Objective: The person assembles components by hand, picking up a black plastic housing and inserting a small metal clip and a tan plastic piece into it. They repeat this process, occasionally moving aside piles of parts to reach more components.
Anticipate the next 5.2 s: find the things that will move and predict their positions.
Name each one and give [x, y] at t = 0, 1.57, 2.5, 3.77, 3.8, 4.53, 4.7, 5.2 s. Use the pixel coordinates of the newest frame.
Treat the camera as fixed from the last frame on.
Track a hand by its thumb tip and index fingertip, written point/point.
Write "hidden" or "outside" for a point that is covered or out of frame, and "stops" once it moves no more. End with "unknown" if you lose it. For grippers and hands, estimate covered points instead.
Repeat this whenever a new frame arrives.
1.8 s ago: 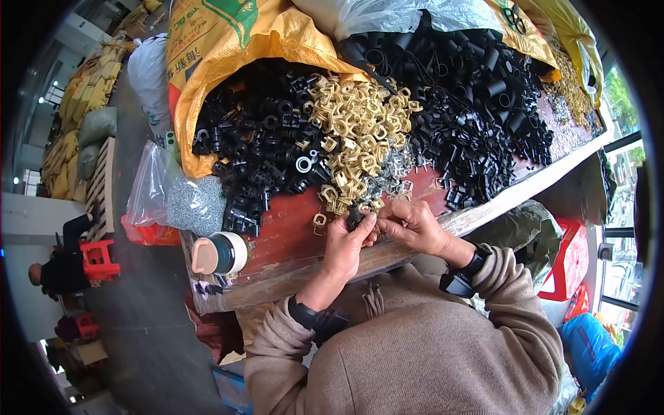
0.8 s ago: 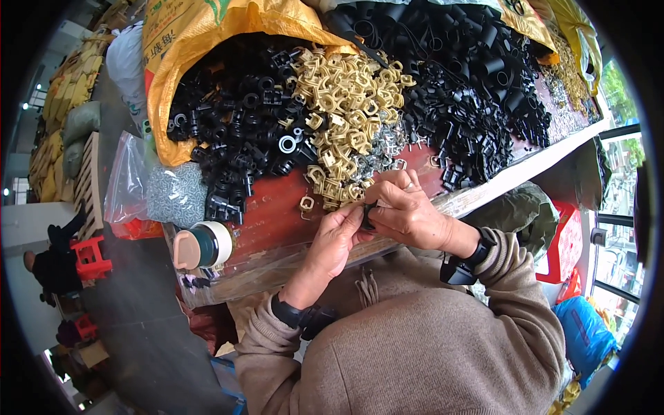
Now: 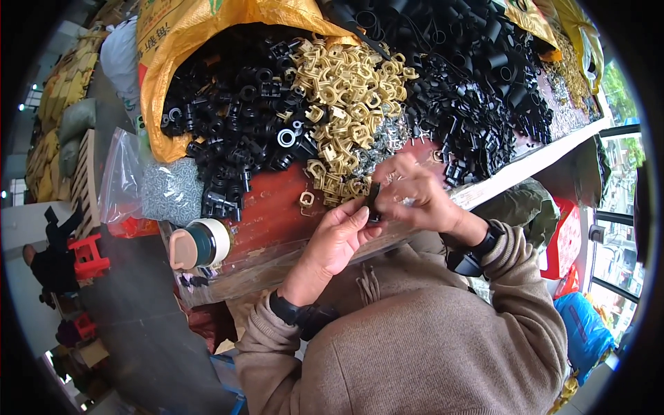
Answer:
black plastic housing: [373, 204] [361, 206] [371, 191] [360, 191] [361, 192] [369, 198] [371, 205] [337, 200]
small metal clip: hidden hidden [391, 175] [384, 193] [385, 194] hidden hidden hidden
left hand: [362, 211]/[376, 199] [350, 213]/[363, 207] [361, 201]/[371, 191] [354, 204]/[361, 189] [353, 203]/[361, 189] [362, 213]/[369, 202] [365, 223]/[373, 213] [334, 211]/[338, 202]
right hand: [389, 209]/[388, 200] [411, 144]/[414, 136] [393, 193]/[382, 175] [390, 193]/[394, 193] [390, 194]/[395, 193] [384, 215]/[385, 206] [385, 219]/[387, 203] [378, 189]/[375, 178]

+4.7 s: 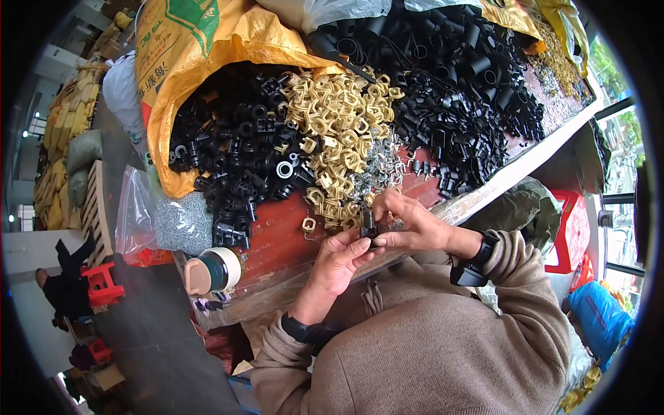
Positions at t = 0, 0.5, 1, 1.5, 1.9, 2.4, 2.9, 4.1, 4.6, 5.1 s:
black plastic housing: [368, 224] [337, 221] [359, 216] [362, 214] [364, 214] [356, 216] [355, 217] [374, 220] [374, 220] [369, 225]
tan plastic piece: hidden hidden hidden [366, 221] [363, 220] [356, 223] [356, 223] [369, 222] [372, 231] [367, 235]
left hand: [364, 242]/[371, 232] [335, 233]/[339, 224] [354, 228]/[357, 217] [357, 228]/[363, 218] [355, 227]/[362, 219] [350, 225]/[358, 218] [350, 229]/[357, 220] [364, 227]/[369, 217] [368, 229]/[377, 221] [361, 234]/[370, 228]
right hand: [382, 236]/[383, 221] [376, 208]/[372, 197] [376, 201]/[376, 203] [368, 223]/[369, 216] [368, 219]/[369, 205] [434, 169]/[430, 155] [431, 164]/[426, 155] [385, 223]/[373, 207] [379, 243]/[372, 221] [398, 108]/[400, 103]

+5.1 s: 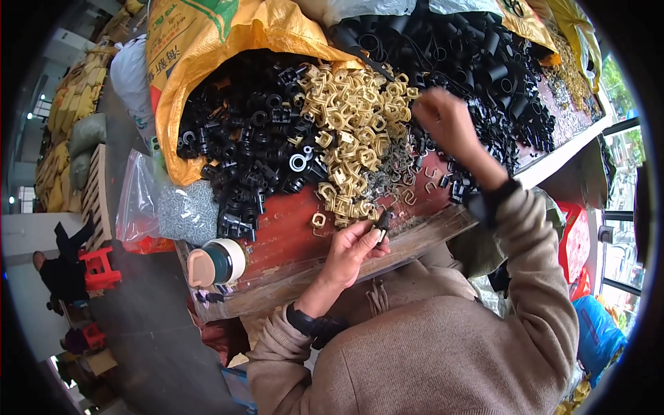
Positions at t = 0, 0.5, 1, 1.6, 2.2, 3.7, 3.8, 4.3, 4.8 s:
black plastic housing: [383, 224] [388, 224] [387, 213] [362, 215] [370, 225] hidden hidden hidden hidden
black plastic tube: hidden [421, 71] [445, 119] [393, 200] [399, 215] [538, 257] hidden hidden hidden
black plastic housing: hidden hidden hidden hidden hidden hidden hidden [296, 200] [381, 229]
left hand: [375, 233]/[383, 228] [382, 235]/[387, 222] [378, 222]/[384, 209] [367, 219]/[369, 208] [376, 227]/[377, 215] [309, 191]/[292, 173] [309, 188]/[296, 173] [301, 212]/[295, 204] [364, 231]/[378, 229]
right hand: [420, 109]/[422, 104] [416, 79]/[418, 61] [439, 120]/[451, 105] [395, 211]/[390, 187] [402, 220]/[397, 209] [543, 243]/[547, 240] [545, 245]/[550, 240] [444, 204]/[442, 195] [440, 203]/[438, 199]

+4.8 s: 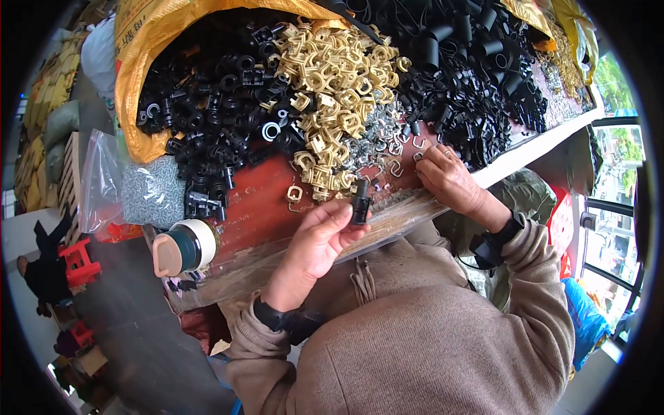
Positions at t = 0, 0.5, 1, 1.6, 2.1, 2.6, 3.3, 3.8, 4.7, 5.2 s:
black plastic housing: [361, 203] [378, 208] [372, 200] [367, 194] [353, 186] [351, 176] [355, 170] [352, 173] [363, 191] [368, 193]
small metal clip: hidden hidden hidden hidden hidden [395, 132] [377, 153] [370, 184] hidden hidden
left hand: [342, 206]/[358, 203] [363, 215]/[375, 202] [367, 212]/[377, 200] [361, 206]/[368, 197] [339, 195]/[354, 187] [338, 188]/[352, 180] [341, 182]/[355, 171] [337, 187]/[353, 175] [348, 202]/[361, 187] [358, 209]/[367, 193]
right hand: [425, 175]/[422, 170] [394, 223]/[390, 215] [383, 215]/[385, 209] [378, 204]/[379, 200] [397, 144]/[398, 135] [401, 131]/[393, 122] [387, 173]/[374, 144] [382, 196]/[375, 183] [380, 203]/[388, 196] [384, 211]/[386, 206]

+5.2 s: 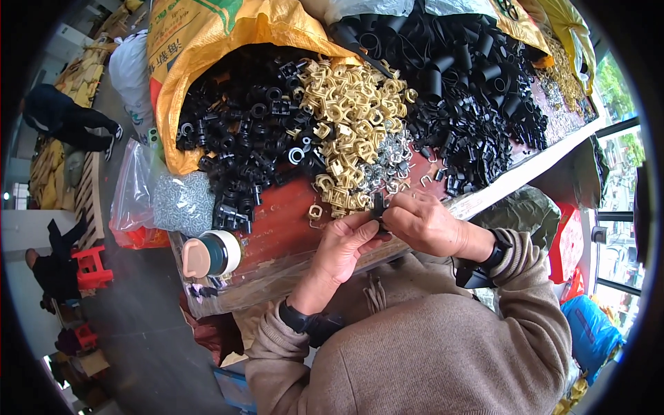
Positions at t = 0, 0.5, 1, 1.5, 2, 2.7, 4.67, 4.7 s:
black plastic housing: [379, 210] [330, 211] [358, 207] [376, 203] [373, 206] [379, 193] hidden hidden
tan plastic piece: hidden [369, 208] [397, 178] [382, 211] [374, 212] [379, 204] hidden hidden
left hand: [371, 223]/[379, 210] [319, 218]/[330, 210] [349, 215]/[359, 210] [367, 216]/[376, 208] [365, 217]/[374, 209] [377, 209]/[380, 199] [372, 215]/[381, 209] [373, 215]/[382, 210]
right hand: [393, 225]/[394, 220] [380, 227]/[383, 217] [401, 175]/[401, 183] [388, 213]/[388, 214] [380, 213]/[380, 202] [419, 165]/[420, 159] [388, 219]/[387, 201] [389, 221]/[388, 202]

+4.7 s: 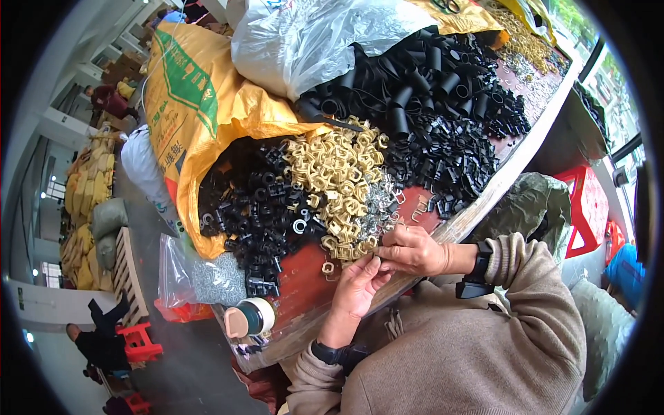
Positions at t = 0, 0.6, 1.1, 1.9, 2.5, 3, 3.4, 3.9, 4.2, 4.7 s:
black plastic housing: hidden [370, 243] [364, 260] hidden hidden hidden hidden hidden hidden hidden
black plastic tube: hidden [408, 92] [386, 253] [383, 259] [392, 272] [525, 195] hidden hidden hidden hidden
black plastic housing: hidden hidden hidden hidden hidden hidden hidden hidden [316, 265] [364, 253]
left hand: [374, 259]/[382, 253] [365, 253]/[371, 244] [362, 264]/[367, 248] [369, 264]/[372, 252] [379, 267]/[374, 248] [298, 269]/[269, 255] [282, 272]/[265, 256] [335, 272]/[329, 256] [320, 274]/[313, 261] [373, 260]/[366, 242]
right hand: [388, 261]/[381, 247] [420, 117]/[404, 110] [407, 255]/[383, 243] [404, 260]/[380, 246] [401, 278]/[366, 257] [523, 201]/[524, 185] [469, 205]/[468, 194] [400, 224]/[403, 217] [402, 214]/[404, 210] [383, 248]/[377, 240]

